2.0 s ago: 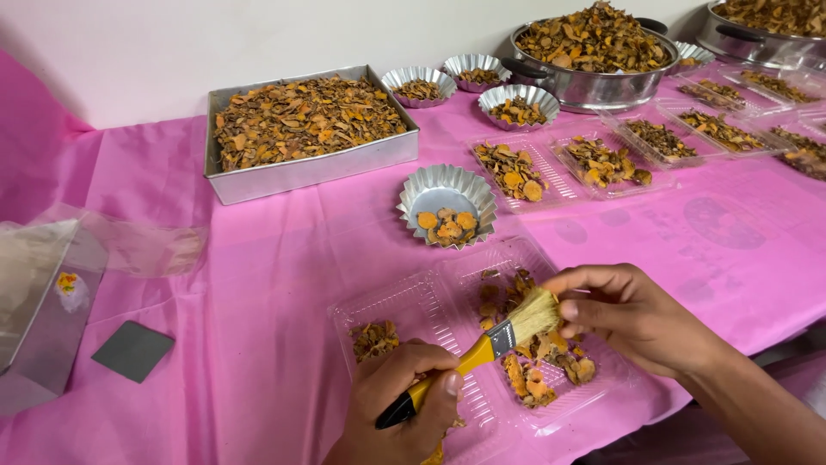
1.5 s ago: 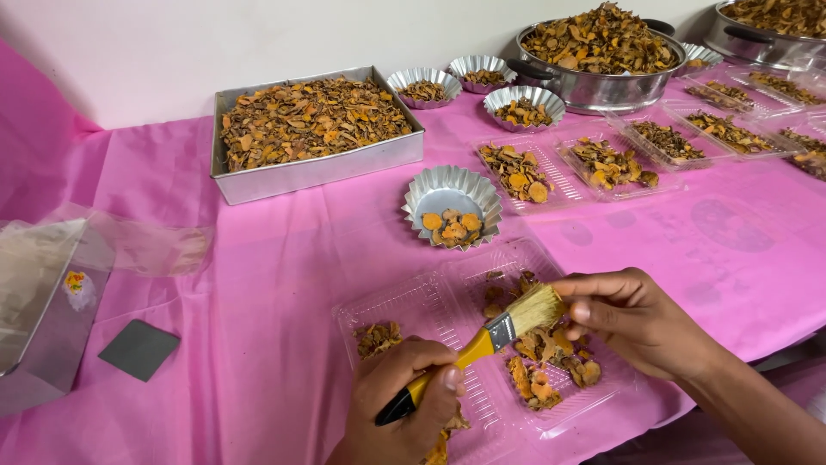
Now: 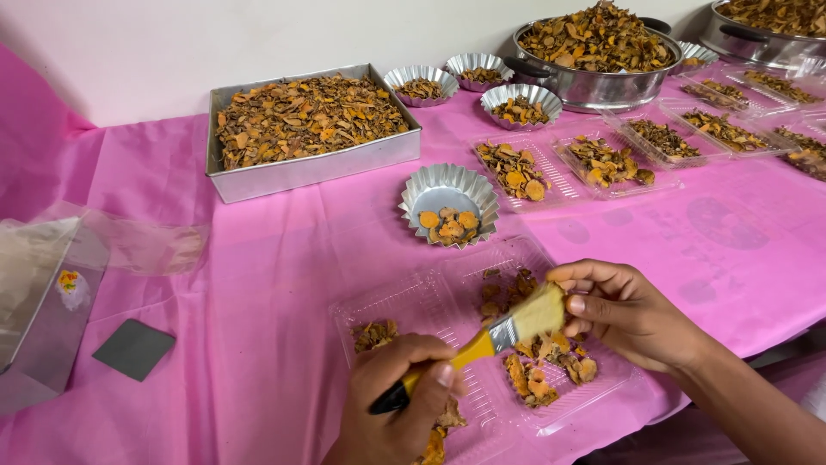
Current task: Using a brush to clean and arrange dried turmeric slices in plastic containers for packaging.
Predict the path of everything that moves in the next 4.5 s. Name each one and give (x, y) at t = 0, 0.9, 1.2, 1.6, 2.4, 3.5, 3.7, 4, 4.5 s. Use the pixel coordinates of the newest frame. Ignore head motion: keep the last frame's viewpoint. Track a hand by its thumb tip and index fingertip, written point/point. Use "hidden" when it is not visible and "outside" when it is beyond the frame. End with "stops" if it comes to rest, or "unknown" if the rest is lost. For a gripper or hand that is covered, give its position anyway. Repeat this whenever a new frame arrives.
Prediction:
yellow-handled paintbrush: (479, 347) (483, 378) (478, 364) (480, 350) (475, 355) (472, 347) (483, 358) (478, 350) (472, 341)
dried turmeric slice: (563, 298) (551, 313) (554, 301) (544, 289) (537, 268) hidden hidden hidden hidden
left hand: (447, 366)/(456, 362) (460, 386)/(462, 392) (453, 380)/(456, 383) (461, 374)/(468, 369) (461, 373)/(461, 375) (459, 371)/(459, 368) (463, 382)/(465, 374) (459, 379)/(462, 370) (450, 373)/(453, 367)
right hand: (572, 308)/(549, 280) (560, 325)/(541, 298) (565, 309)/(546, 284) (556, 297)/(544, 284) (562, 259)/(548, 265) (557, 347)/(569, 345) (557, 311)/(568, 317) (563, 307)/(554, 300) (573, 291)/(544, 283)

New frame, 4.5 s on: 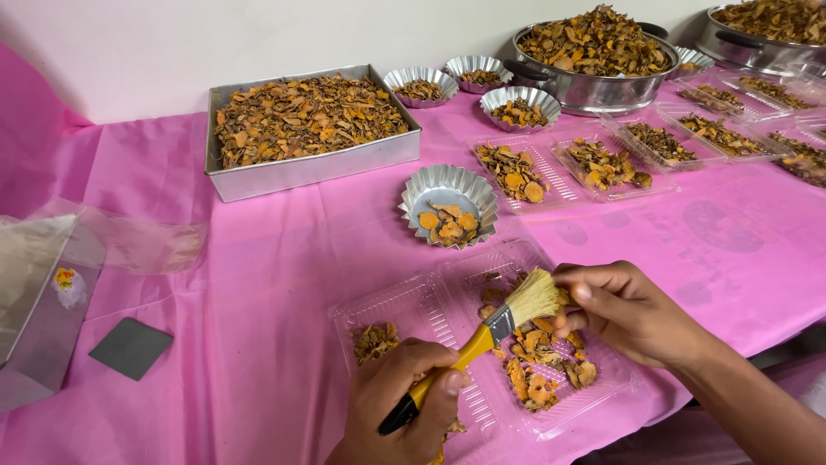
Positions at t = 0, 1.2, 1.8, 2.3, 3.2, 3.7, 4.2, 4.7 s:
yellow-handled paintbrush: (476, 344) (490, 356) (478, 368) (485, 362) (461, 341) (470, 353) (460, 346) (478, 355)
dried turmeric slice: hidden hidden hidden hidden hidden (537, 321) (540, 302) (556, 308)
left hand: (454, 375)/(457, 369) (470, 380)/(472, 376) (458, 385)/(458, 396) (462, 382)/(462, 392) (448, 363)/(450, 362) (456, 375)/(451, 377) (440, 365)/(443, 367) (459, 375)/(464, 375)
right hand: (575, 294)/(546, 286) (573, 311)/(545, 291) (556, 331)/(537, 297) (544, 335)/(527, 301) (562, 311)/(544, 313) (550, 324)/(545, 324) (535, 332)/(530, 318) (559, 313)/(532, 292)

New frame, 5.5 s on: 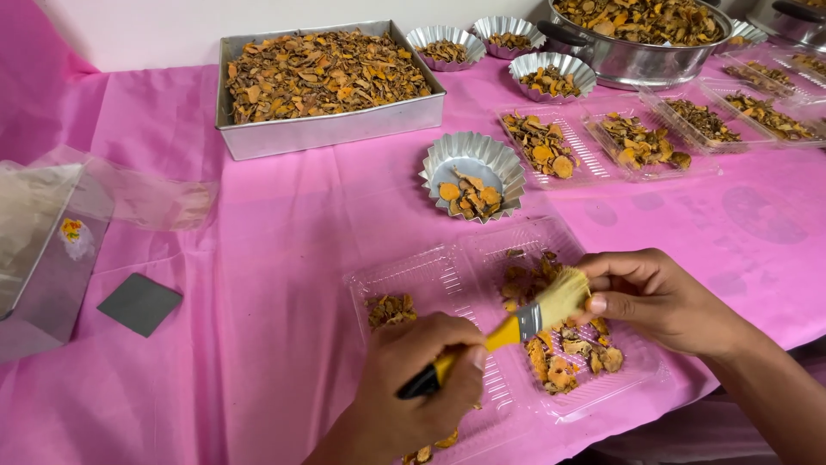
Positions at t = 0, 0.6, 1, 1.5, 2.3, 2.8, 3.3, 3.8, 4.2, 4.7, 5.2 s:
yellow-handled paintbrush: (503, 335) (491, 345) (470, 316) (494, 341) (490, 331) (497, 320) (500, 330) (484, 331) (491, 338) (474, 317) (477, 320)
dried turmeric slice: (585, 301) (574, 304) (564, 286) (563, 260) hidden hidden hidden hidden hidden hidden hidden
dried turmeric slice: hidden hidden hidden hidden hidden (567, 272) (568, 284) (569, 295) (563, 251) hidden hidden
left hand: (475, 354)/(477, 358) (466, 354)/(467, 366) (443, 331)/(446, 336) (477, 352)/(477, 360) (474, 349)/(469, 353) (482, 350)/(482, 341) (485, 350)/(482, 349) (456, 338)/(456, 351) (463, 334)/(469, 343) (451, 322)/(454, 332) (452, 325)/(455, 335)
right hand: (588, 307)/(559, 283) (580, 316)/(561, 295) (574, 293)/(565, 293) (585, 265)/(573, 272) (555, 311)/(558, 301) (570, 281)/(564, 284) (564, 291)/(561, 299) (576, 299)/(573, 309) (582, 256)/(573, 266) (555, 337)/(552, 336) (556, 331)/(549, 326)

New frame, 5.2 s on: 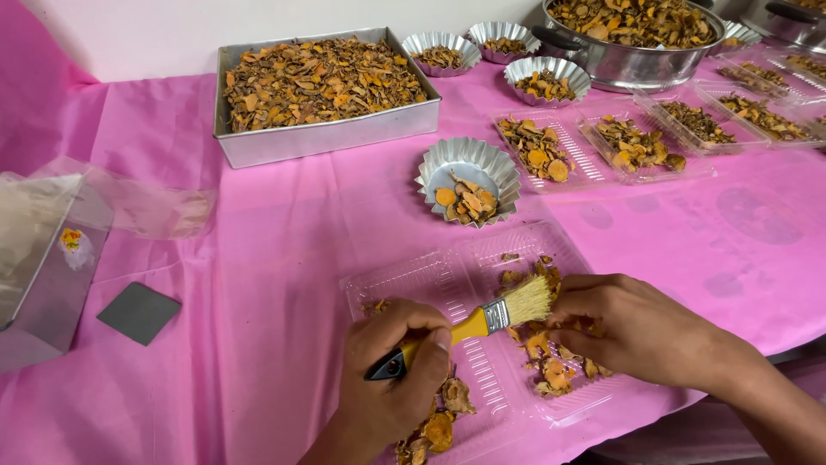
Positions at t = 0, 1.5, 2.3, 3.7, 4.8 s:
yellow-handled paintbrush: (470, 327) (453, 321) (460, 313) (488, 323) (465, 310)
left hand: (445, 332)/(447, 342) (432, 318)/(433, 331) (439, 322)/(440, 328) (468, 344)/(470, 345) (439, 317)/(443, 321)
right hand: (551, 335)/(544, 330) (582, 300)/(577, 289) (552, 260)/(588, 282) (563, 286)/(546, 289) (560, 326)/(546, 320)

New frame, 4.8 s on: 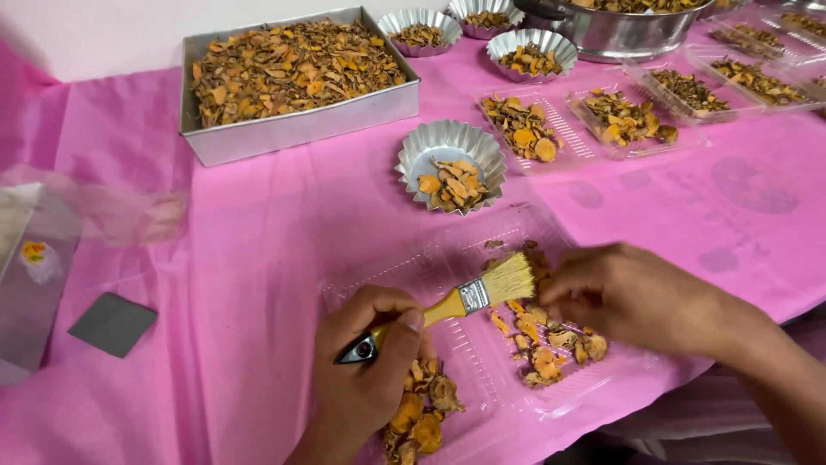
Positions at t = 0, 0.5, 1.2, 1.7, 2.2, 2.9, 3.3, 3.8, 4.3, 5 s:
yellow-handled paintbrush: (447, 307) (456, 318) (457, 323) (467, 328) (457, 317) (460, 317) (429, 290) (435, 294) (446, 303) (466, 335)
dried turmeric slice: hidden hidden (551, 366) (544, 290) (541, 296) hidden hidden hidden hidden hidden
left hand: (419, 317)/(424, 319) (429, 327)/(434, 330) (431, 331)/(433, 330) (449, 346)/(448, 354) (442, 329)/(441, 341) (422, 304)/(432, 319) (406, 300)/(413, 309) (416, 307)/(419, 308) (428, 317)/(429, 319) (445, 355)/(447, 369)
right hand: (550, 314)/(535, 308) (559, 361)/(564, 363) (566, 374)/(573, 367) (555, 292)/(551, 296) (549, 299)/(546, 305) (576, 347)/(565, 334) (555, 255)/(557, 281) (541, 224)/(532, 228) (548, 279)/(532, 270) (546, 259)/(536, 269)

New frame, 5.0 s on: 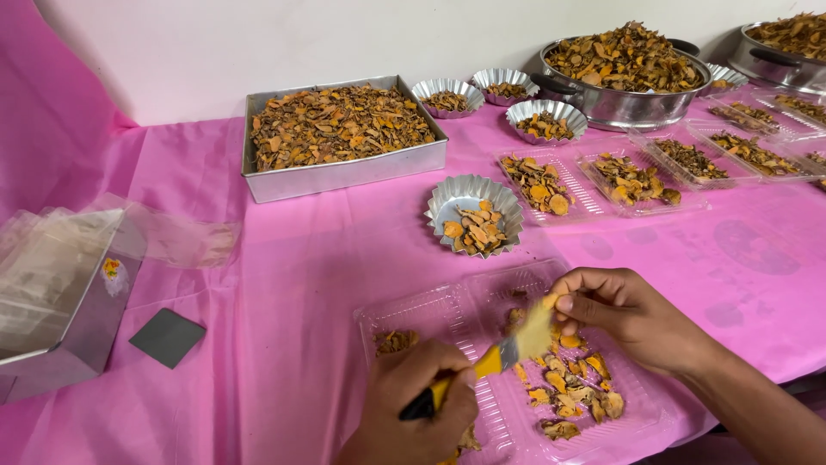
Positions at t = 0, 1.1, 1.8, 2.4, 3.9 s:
yellow-handled paintbrush: (487, 364) (474, 353) (482, 352) (467, 358) (475, 353)
left hand: (466, 381)/(468, 393) (454, 357)/(456, 368) (467, 369)/(464, 372) (447, 361)/(446, 368) (456, 369)/(454, 378)
right hand: (559, 304)/(549, 313) (565, 344)/(548, 327) (543, 303)/(537, 313) (551, 318)/(547, 322) (555, 307)/(552, 315)

